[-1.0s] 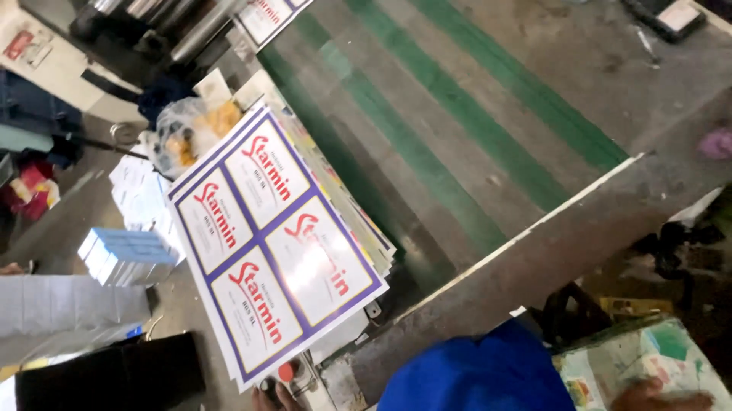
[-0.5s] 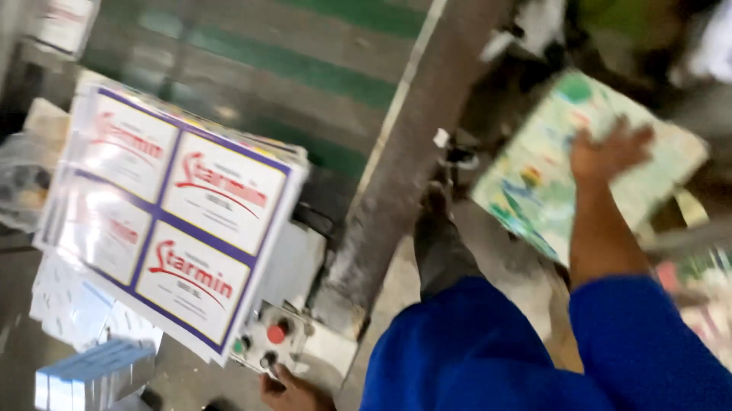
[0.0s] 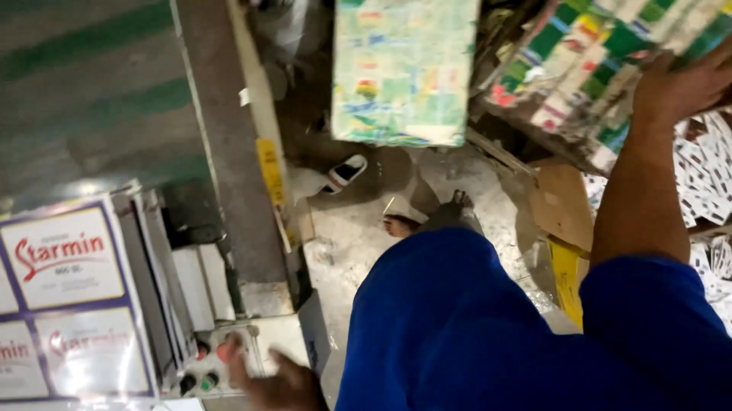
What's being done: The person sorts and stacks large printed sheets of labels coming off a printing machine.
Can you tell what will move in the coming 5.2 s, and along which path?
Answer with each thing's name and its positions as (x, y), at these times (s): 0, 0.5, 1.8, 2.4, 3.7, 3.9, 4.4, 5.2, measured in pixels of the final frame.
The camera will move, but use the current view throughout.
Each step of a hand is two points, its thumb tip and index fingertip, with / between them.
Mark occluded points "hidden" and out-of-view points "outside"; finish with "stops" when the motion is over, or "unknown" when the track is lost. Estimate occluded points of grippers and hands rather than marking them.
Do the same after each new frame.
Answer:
stool with pale green patterned seat: (404, 63) (404, 63) (404, 63) (404, 63) (404, 63) (404, 63) (404, 63) outside
stool with dark green patterned seat: (606, 63) (575, 60) (580, 17) (554, 63) (591, 289) (611, 306) (570, 267) hidden
left hand: (284, 329)/(257, 327) (427, 140)/(402, 152) (506, 72)/(472, 67) (491, 152)/(463, 157) (557, 377)/(555, 367) (540, 352)/(510, 354) (385, 257)/(386, 254) (316, 107)/(288, 121)
right hand: (658, 57)/(717, 37) (645, 76)/(663, 92) (619, 100)/(610, 98) (634, 140)/(602, 136) (713, 323)/(679, 320) (699, 318)/(703, 313) (584, 253)/(599, 255) (373, 4)/(394, 2)

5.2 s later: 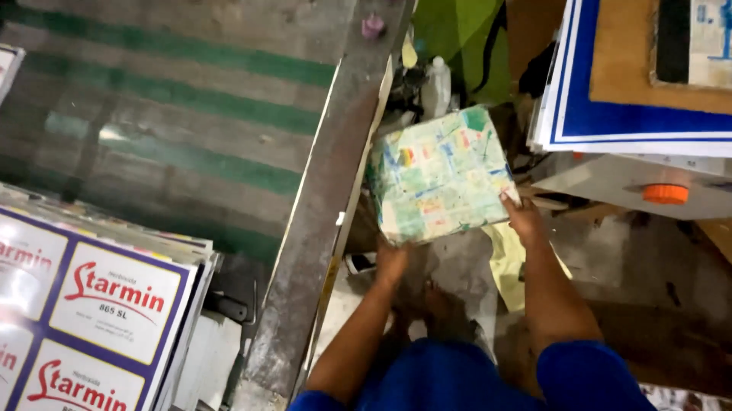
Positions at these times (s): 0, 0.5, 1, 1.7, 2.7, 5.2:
stool with pale green patterned seat: (441, 175) (486, 250) (459, 258) (391, 170) hidden hidden
printed Starmin label sheet: (51, 325) (51, 325) (51, 325) (51, 325) (51, 325) (37, 330)
left hand: (410, 243)/(381, 235) (428, 294)/(431, 284) (315, 321)/(316, 288) (284, 244)/(281, 231) (298, 198)/(284, 192) (153, 307)/(131, 307)
right hand: (502, 199)/(517, 201) (549, 283)/(563, 297) (509, 250)/(529, 241) (351, 35)/(375, 6) outside unknown

